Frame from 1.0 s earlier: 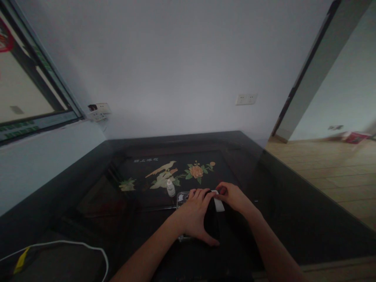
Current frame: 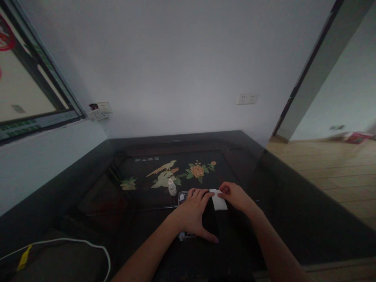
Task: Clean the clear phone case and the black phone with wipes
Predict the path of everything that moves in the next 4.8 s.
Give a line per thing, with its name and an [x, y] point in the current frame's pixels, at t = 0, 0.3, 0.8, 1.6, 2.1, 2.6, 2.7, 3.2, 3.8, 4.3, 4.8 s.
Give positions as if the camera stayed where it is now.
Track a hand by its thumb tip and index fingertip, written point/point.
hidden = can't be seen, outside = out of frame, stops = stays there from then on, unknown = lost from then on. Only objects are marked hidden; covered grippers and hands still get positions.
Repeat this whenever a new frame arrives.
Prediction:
white wipe: [219, 201] [219, 201] [216, 201] [209, 205] stops
small clear bottle: [172, 189] [172, 189] [172, 189] [171, 187] [189, 191] [193, 199] [193, 199] [192, 194] [191, 197] stops
white dropper cap: [170, 181] [170, 181] [170, 181] [171, 180] [194, 184] [201, 193] [201, 193] [199, 188] [199, 192] stops
left hand: [219, 246]/[217, 195] [218, 247]/[217, 194] [212, 214]/[208, 193] [178, 187]/[175, 187] [197, 193]/[191, 187] [203, 203]/[197, 195] [203, 202]/[197, 194] [198, 193]/[199, 190] [203, 204]/[196, 193] [201, 201]/[196, 195] [200, 201]/[196, 195]
right hand: [219, 195]/[220, 193] [219, 195]/[220, 193] [220, 193]/[221, 190] [213, 182]/[214, 185] [202, 190]/[202, 188] [199, 192]/[201, 196] [199, 192]/[200, 195] [201, 191]/[198, 184] [202, 190]/[198, 188] [199, 196]/[198, 191] [199, 194]/[199, 193]

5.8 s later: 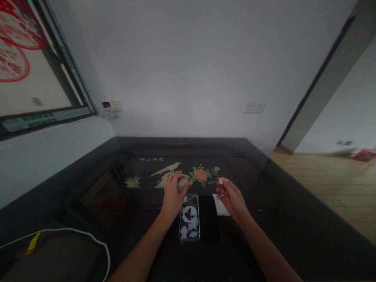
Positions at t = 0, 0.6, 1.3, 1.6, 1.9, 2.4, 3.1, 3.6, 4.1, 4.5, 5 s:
small clear bottle: [183, 183] [180, 185] [178, 186] [178, 186] [177, 186] [175, 186] [181, 184] [193, 188] [194, 189] [197, 192] [199, 195]
white dropper cap: [220, 181] [229, 180] [225, 183] [224, 185] [223, 187] [228, 182] [224, 181] [219, 184] [217, 186] [209, 192] [211, 195]
right hand: [223, 180]/[219, 180] [231, 178]/[231, 179] unknown

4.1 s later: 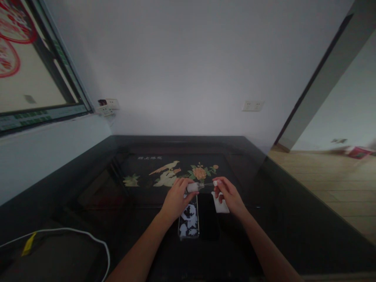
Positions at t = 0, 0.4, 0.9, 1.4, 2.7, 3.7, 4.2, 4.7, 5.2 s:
small clear bottle: [193, 187] [196, 190] [198, 192] [198, 193] [198, 193] [196, 193] [176, 182] stops
white dropper cap: [216, 183] [208, 189] [210, 192] [210, 194] [210, 193] [207, 190] [177, 174] [173, 176] [173, 175]
left hand: [196, 192]/[195, 186] [198, 196]/[198, 188] [200, 199]/[200, 190] [200, 200]/[201, 190] [202, 200]/[200, 191] [200, 198]/[201, 189] [180, 183]/[177, 181] [180, 184]/[172, 180] [188, 203]/[178, 210]
right hand: [217, 181]/[214, 182] [209, 190]/[207, 189] [211, 187]/[207, 189] [209, 190]/[209, 197] [208, 192]/[208, 193] [207, 193]/[206, 189] [219, 187]/[219, 185] [218, 192]/[218, 189] [220, 192]/[219, 193]

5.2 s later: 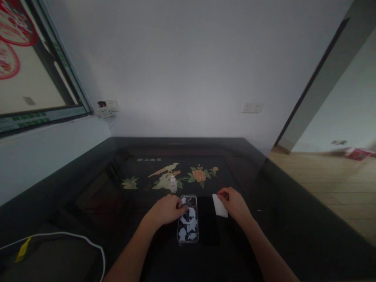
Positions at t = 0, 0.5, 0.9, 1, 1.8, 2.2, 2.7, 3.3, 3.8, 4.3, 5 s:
clear patterned phone case: [188, 219] [186, 215] [189, 213] [190, 211] [199, 210] [196, 206] [196, 209] [195, 207] [185, 206] [194, 217] [193, 207]
white wipe: [220, 206] [218, 200] [220, 197] [216, 195] [196, 200] [197, 223] [209, 184] [199, 232] [215, 187] [214, 186] [195, 231]
left hand: [186, 207]/[177, 214] [181, 201]/[178, 209] [184, 201]/[181, 207] [186, 198]/[183, 204] [195, 192]/[192, 196] [193, 190]/[189, 193] [194, 191]/[191, 195] [193, 190]/[191, 193] [190, 187]/[199, 197] [195, 191]/[208, 205] [189, 186]/[203, 195]
right hand: [220, 196]/[218, 196] [220, 188]/[220, 187] [222, 185]/[223, 181] [221, 184]/[222, 179] [200, 209]/[197, 207] [199, 215]/[195, 204] [216, 187]/[214, 185] [201, 233]/[198, 224] [218, 183]/[218, 181] [218, 186]/[218, 186] [195, 234]/[191, 229]

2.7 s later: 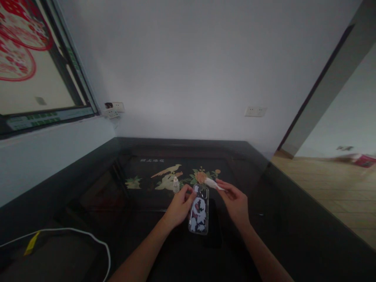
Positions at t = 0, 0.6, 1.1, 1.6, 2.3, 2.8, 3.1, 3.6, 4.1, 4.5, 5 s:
clear patterned phone case: [199, 210] [199, 207] [189, 206] [198, 217] [197, 208] [196, 210] [196, 210] [193, 210] [193, 212] [192, 211] [189, 210]
white wipe: [214, 185] [203, 231] [220, 187] [219, 187] [199, 230] [222, 180] [208, 189] [205, 258] [219, 192] stops
left hand: [198, 192]/[194, 196] [197, 191]/[195, 194] [194, 188]/[202, 198] [199, 192]/[211, 206] [192, 187]/[206, 197] [193, 187]/[206, 197] [194, 188]/[206, 196] [194, 188]/[201, 195] [202, 206]/[197, 197] unknown
right hand: [219, 189]/[218, 186] [204, 233]/[201, 225] [222, 185]/[221, 183] [221, 188]/[221, 188] [198, 234]/[194, 229] [224, 184]/[226, 183] [210, 196]/[210, 195] [210, 245]/[206, 239] [222, 186]/[222, 185] stops

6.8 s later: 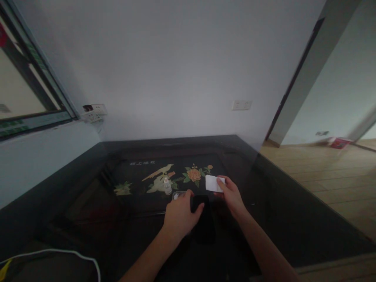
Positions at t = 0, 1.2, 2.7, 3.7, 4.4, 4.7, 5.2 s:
black smartphone: [203, 219] [212, 212] [191, 202] [188, 203] [193, 209] [190, 208] [186, 202]
white wipe: [214, 183] [217, 183] [214, 183] [193, 210] [217, 176] [198, 191] [196, 224]
left hand: [201, 204]/[193, 198] [211, 206]/[200, 197] [191, 184]/[200, 189] [184, 184]/[198, 187] [190, 186]/[205, 192] [188, 185]/[202, 189] [182, 183]/[195, 185]
right hand: [216, 179]/[217, 179] [220, 177]/[218, 177] [215, 179]/[214, 178] [197, 214]/[190, 210] [217, 179]/[217, 173] [201, 198]/[197, 190] [197, 213]/[193, 210]

